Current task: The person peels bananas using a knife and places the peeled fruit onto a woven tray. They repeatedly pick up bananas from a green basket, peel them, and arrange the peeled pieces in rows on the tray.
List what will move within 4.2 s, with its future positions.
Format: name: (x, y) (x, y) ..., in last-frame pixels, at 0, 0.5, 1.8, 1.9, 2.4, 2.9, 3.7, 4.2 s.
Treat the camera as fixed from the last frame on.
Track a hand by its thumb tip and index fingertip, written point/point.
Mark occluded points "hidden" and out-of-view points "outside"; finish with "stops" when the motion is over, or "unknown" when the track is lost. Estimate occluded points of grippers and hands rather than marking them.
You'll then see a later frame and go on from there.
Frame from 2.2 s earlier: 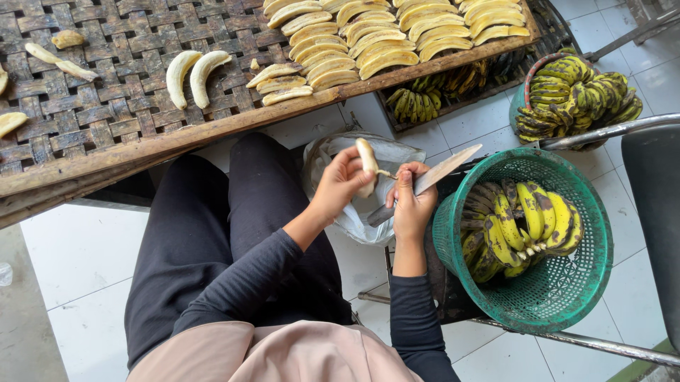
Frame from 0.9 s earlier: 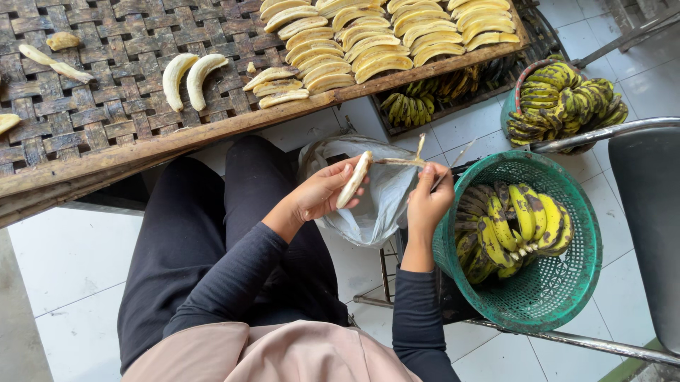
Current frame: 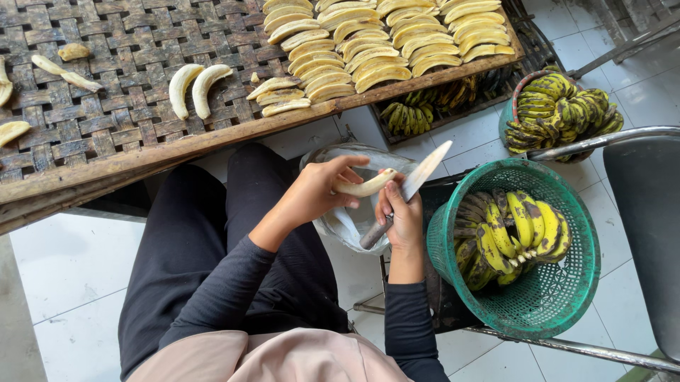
knife with grey handle: (407, 193) (354, 217) (351, 203) (353, 204) (266, 143) (187, 87) outside outside
peeled banana: (365, 186) (341, 176) (339, 204) (339, 208) (282, 206) (113, 137) outside outside
left hand: (354, 207)/(363, 162) (324, 138)/(339, 139) (325, 149)/(355, 156) (327, 154)/(356, 164) (279, 165)/(310, 154) (154, 142)/(166, 129) outside outside
right hand: (391, 183)/(382, 173) (358, 228)/(363, 189) (355, 221)/(358, 184) (355, 219)/(361, 183) (304, 203)/(309, 164) (175, 103)/(153, 59) outside outside

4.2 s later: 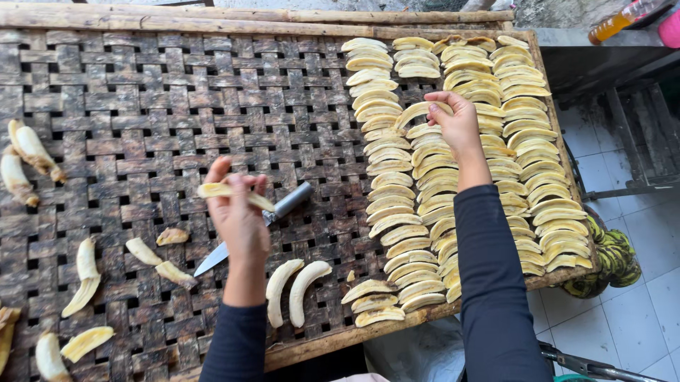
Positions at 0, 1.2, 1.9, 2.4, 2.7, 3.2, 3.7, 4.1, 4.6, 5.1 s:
long banana slice: (234, 194) (414, 104) (410, 99) stops
peeled banana: (303, 285) (303, 285) (303, 285) (297, 289) (338, 208) (415, 92) (412, 94) (412, 94) hidden hidden
long banana slice: hidden hidden hidden hidden (295, 292) (295, 292) (295, 292) (292, 312) (415, 83) (415, 84)
left hand: (237, 176)/(226, 159) (251, 194)/(223, 170) (224, 194)/(199, 175) (222, 200)/(204, 180) (221, 201)/(203, 182) (223, 198)/(208, 180) (224, 202)/(209, 183) (226, 208)/(211, 190) (234, 203)/(219, 183) (242, 200)/(228, 182)
right hand: (428, 107)/(426, 98) (432, 97)/(426, 92) (344, 218)/(335, 200) (298, 320)/(288, 307) (354, 201)/(347, 192) (432, 87)/(428, 80) (345, 185)/(347, 176) (308, 307)/(307, 294) (434, 80)/(433, 74) (434, 76)/(439, 77)

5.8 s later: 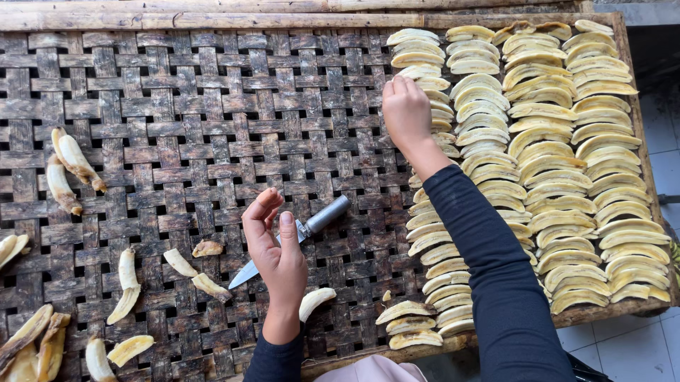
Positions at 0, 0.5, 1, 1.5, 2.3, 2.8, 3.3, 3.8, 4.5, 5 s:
knife with grey handle: (294, 237) (294, 237) (294, 237) (294, 237) (291, 236) (285, 324) (284, 372) (291, 361) (300, 317) (325, 225)
small brown banana chunk: (207, 248) (207, 248) (207, 248) (207, 248) (230, 279) (248, 284) (274, 307) (288, 321) (256, 287) (268, 287)
left hand: (285, 214)/(272, 192) (287, 215)/(273, 194) (293, 233)/(280, 212) (141, 349)/(123, 332) (201, 327)/(209, 301) (214, 340)/(232, 317) (248, 368)/(262, 342) outside/(281, 356) (246, 324)/(249, 299) (278, 323)/(270, 297)
right hand: (392, 94)/(391, 83) (453, 82)/(454, 77) (393, 168)/(396, 154) (208, 287)/(191, 265) (290, 266)/(271, 252) outside/(265, 346) outside outside (313, 354)/(295, 304) (312, 267)/(324, 240)

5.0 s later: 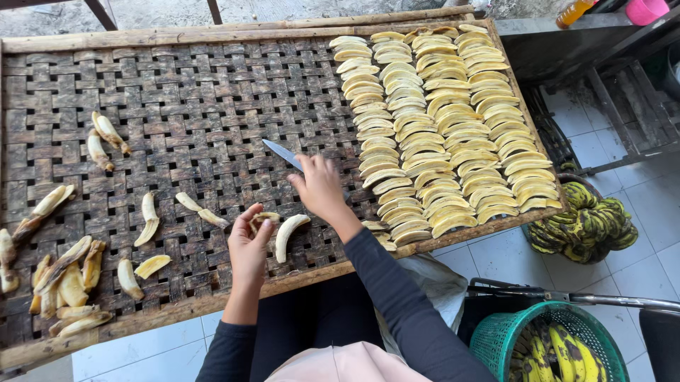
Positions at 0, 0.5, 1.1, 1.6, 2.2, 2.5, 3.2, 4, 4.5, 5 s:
small brown banana chunk: (262, 220) (396, 151) (405, 135) hidden hidden hidden hidden hidden hidden hidden
banana piece with brown tip: (214, 219) (214, 219) (214, 219) (214, 219) (214, 219) (214, 219) (266, 206) (427, 46) hidden hidden
short yellow banana slice: (152, 265) (152, 265) (152, 265) (152, 265) (152, 265) (152, 265) (152, 265) (152, 265) (152, 265) (133, 277)
left hand: (269, 221)/(261, 207) (293, 210)/(289, 193) (298, 210)/(288, 189) (292, 186)/(279, 167) (150, 259)/(116, 244) (157, 231)/(126, 223) (242, 214)/(207, 193) (146, 287)/(117, 273) (131, 284)/(102, 273) (122, 294)/(102, 266)
right hand: (290, 181)/(297, 162) (388, 153)/(390, 146) (398, 132)/(401, 128) (374, 104)/(372, 98) (383, 56)/(380, 53) (323, 74)/(326, 70) (261, 195)/(257, 194) (425, 40)/(430, 41) (411, 49)/(411, 50) (345, 106)/(343, 100)

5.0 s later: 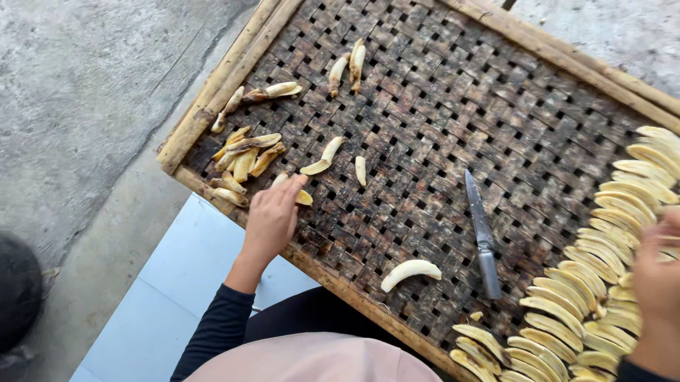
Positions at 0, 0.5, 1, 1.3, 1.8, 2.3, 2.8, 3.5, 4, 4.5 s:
peeled banana: (410, 271) (410, 271) (410, 271) (410, 271) (410, 271) (410, 271) (410, 271) (410, 271) (430, 278) (517, 339)
short yellow banana slice: (303, 197) (340, 223) (390, 250) (352, 215) (334, 209) (633, 228) outside hidden hidden hidden
short pale banana piece: hidden hidden (225, 195) (238, 179) (306, 203) (331, 203) stops
left hand: (289, 206)/(298, 178) (339, 232)/(343, 204) (295, 203)/(280, 183) (251, 184)/(232, 164) (317, 209)/(317, 192) (336, 237)/(329, 213) (336, 226)/(333, 210) (348, 231)/(346, 214) (420, 284)/(446, 268) (503, 340)/(530, 334)
right hand: (621, 242)/(627, 235) (400, 279)/(407, 252) (395, 254)/(395, 244) (363, 225)/(362, 214) (346, 229)/(352, 207) (624, 223)/(633, 218) outside (578, 232)/(602, 220) (534, 333)/(579, 328) outside

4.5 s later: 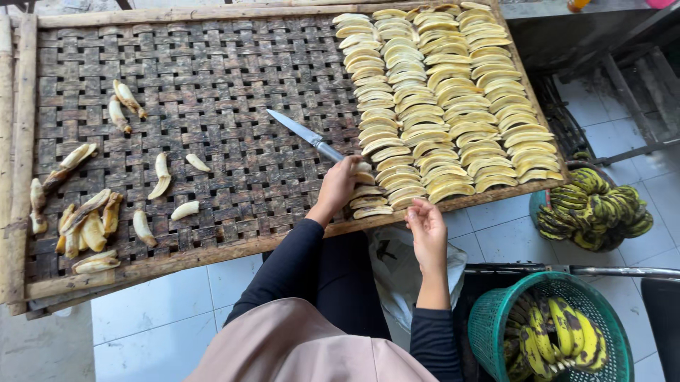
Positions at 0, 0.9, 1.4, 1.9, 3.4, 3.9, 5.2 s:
knife with grey handle: (311, 138) (311, 138) (311, 138) (320, 131) (534, 321) (540, 334) (468, 299)
peeled banana: (360, 168) (356, 157) (347, 171) (355, 176) stops
unpeeled yellow banana: hidden hidden hidden hidden (559, 332) (555, 326) (432, 294)
left hand: (355, 175)/(358, 157) (355, 180)/(341, 142) (338, 186)/(327, 162) (327, 180)/(318, 161) (444, 284)/(447, 270) (444, 312)/(447, 299) (438, 308)/(435, 275)
right hand: (411, 213)/(413, 202) (373, 153)/(368, 148) (359, 164)/(357, 158) (330, 144)/(331, 120) (543, 334)/(552, 322) (540, 349)/(569, 340) (474, 319)/(472, 288)

